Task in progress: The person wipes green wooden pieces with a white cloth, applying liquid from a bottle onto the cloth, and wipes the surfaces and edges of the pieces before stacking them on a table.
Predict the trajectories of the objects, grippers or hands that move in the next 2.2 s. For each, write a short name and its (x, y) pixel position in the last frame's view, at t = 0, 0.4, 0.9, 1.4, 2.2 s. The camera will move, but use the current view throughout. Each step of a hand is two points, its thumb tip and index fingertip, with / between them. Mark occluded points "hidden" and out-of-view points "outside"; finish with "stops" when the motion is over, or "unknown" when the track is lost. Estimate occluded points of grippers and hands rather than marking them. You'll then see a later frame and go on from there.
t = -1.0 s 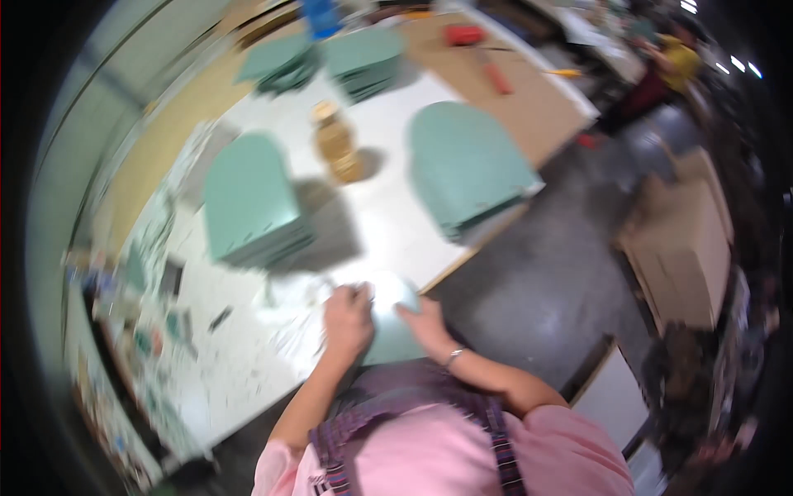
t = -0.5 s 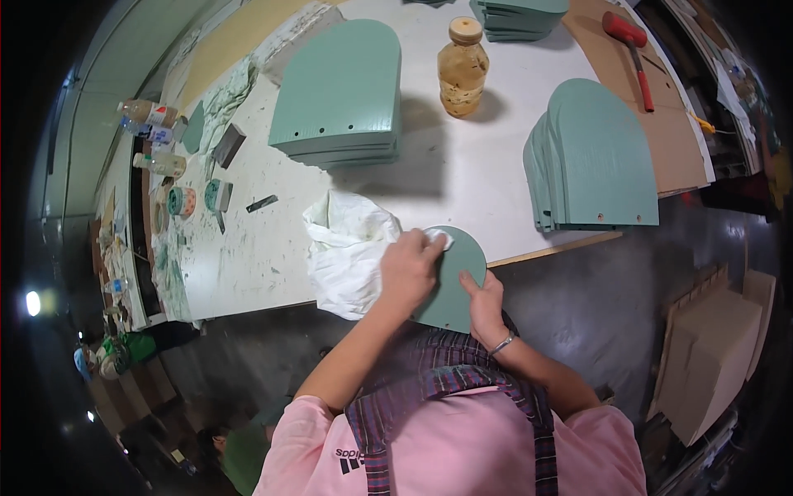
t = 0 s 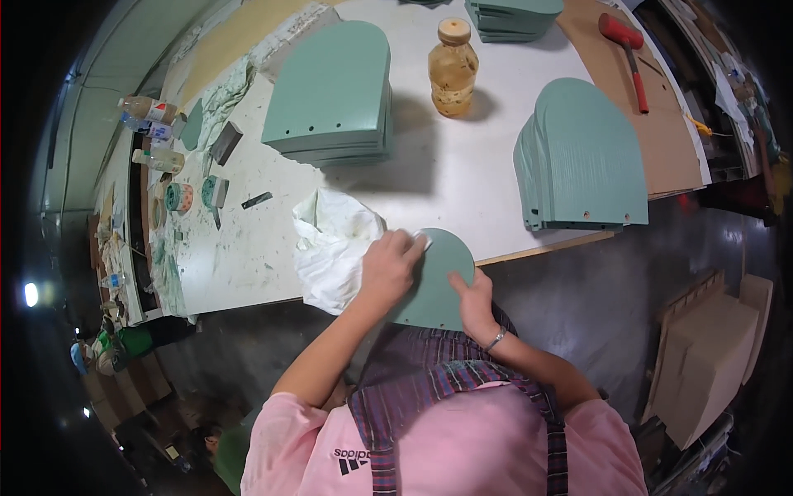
white cloth: (338, 248) (340, 243) (323, 246) (327, 244) (311, 251)
left hand: (411, 254)/(428, 238) (411, 248)/(432, 229) (385, 264)/(403, 249) (403, 253)/(423, 237) (369, 259)/(377, 244)
right hand: (452, 272)/(450, 267) (450, 272)/(448, 268) (453, 272)/(451, 270) (453, 275)/(452, 269) (469, 267)/(464, 259)

